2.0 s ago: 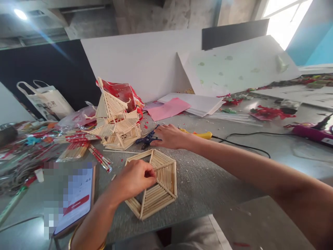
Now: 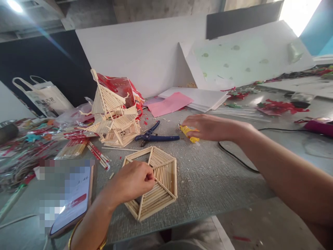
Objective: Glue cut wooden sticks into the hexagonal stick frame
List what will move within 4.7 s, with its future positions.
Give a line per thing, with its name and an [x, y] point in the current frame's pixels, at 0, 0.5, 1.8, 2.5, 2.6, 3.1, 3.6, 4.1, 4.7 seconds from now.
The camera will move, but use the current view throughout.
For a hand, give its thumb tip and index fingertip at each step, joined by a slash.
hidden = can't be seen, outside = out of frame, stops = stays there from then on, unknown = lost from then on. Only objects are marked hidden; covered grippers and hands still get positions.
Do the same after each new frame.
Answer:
yellow hot glue gun: [190, 133] hidden [180, 149] [178, 150] [179, 150] [179, 150] [179, 151] [179, 151] [172, 160]
short cut wooden stick: hidden [153, 173] [146, 146] [146, 146] [146, 146] [146, 146] [145, 145] [144, 144] [140, 145]
left hand: [150, 180]/[150, 188] [156, 170]/[153, 176] [144, 147]/[143, 148] [144, 147]/[144, 148] [144, 147]/[143, 148] [144, 147]/[144, 149] [144, 147]/[143, 148] [143, 147]/[142, 147] [134, 140]/[133, 143]

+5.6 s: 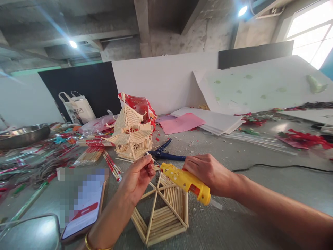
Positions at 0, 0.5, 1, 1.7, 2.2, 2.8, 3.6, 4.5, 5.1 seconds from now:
yellow hot glue gun: [186, 181] [185, 182] [185, 182] [186, 182] [186, 182] [194, 150] stops
short cut wooden stick: [152, 160] [152, 159] [152, 159] [154, 161] [154, 162] [163, 189] [163, 195] [163, 196] hidden
left hand: [151, 156]/[149, 160] [152, 157]/[149, 160] [153, 157]/[150, 159] [153, 158]/[151, 160] [153, 158]/[150, 161] [165, 189]/[161, 192] [160, 200]/[159, 208] [157, 201]/[155, 207] [158, 201]/[155, 208]
right hand: [186, 175]/[190, 178] [184, 176]/[189, 178] [185, 177]/[189, 179] [188, 174]/[193, 179] [189, 174]/[193, 179] [200, 152]/[200, 151] [193, 157]/[198, 154] stops

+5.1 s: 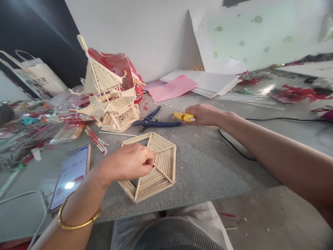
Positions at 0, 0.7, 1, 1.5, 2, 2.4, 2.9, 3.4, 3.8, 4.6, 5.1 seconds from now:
left hand: [146, 166]/[144, 172] [147, 166]/[144, 172] [147, 165]/[144, 172] [148, 165]/[146, 172] [148, 165]/[146, 172] [148, 164]/[145, 172] [146, 165]/[143, 173] [146, 165]/[143, 173] [144, 141]/[145, 150] [141, 128]/[142, 133] [141, 128]/[144, 131]
right hand: [183, 123]/[190, 119] [183, 124]/[189, 119] [183, 124]/[189, 119] [183, 123]/[189, 119] [183, 122]/[187, 118] [183, 123]/[188, 118] [189, 122]/[189, 119] [189, 122]/[189, 119] [192, 118]/[191, 116] [192, 118]/[192, 117] [190, 122]/[190, 118]

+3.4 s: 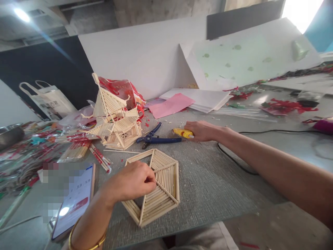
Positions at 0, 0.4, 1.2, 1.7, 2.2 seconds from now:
left hand: [149, 184]/[147, 193] [147, 160]/[148, 168] [144, 147]/[145, 151] [144, 147]/[146, 149] [144, 147]/[145, 148]

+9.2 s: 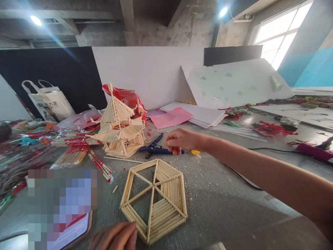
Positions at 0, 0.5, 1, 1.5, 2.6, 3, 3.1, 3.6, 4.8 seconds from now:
right hand: [168, 147]/[170, 151] [170, 167]/[171, 170] [164, 152]/[165, 155] [165, 150]/[167, 154] [205, 108]/[212, 115] [224, 97]/[227, 106] [215, 113]/[216, 119] [174, 137]/[176, 138] unknown

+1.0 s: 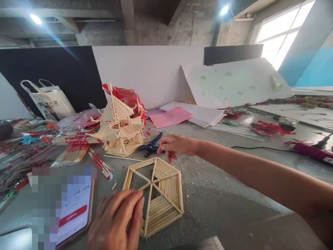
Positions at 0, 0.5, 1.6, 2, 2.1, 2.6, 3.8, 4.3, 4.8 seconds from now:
right hand: [162, 150]/[163, 153] [163, 149]/[166, 152] [202, 107]/[209, 114] [220, 96]/[224, 106] [210, 111]/[212, 117] [172, 135]/[174, 137] unknown

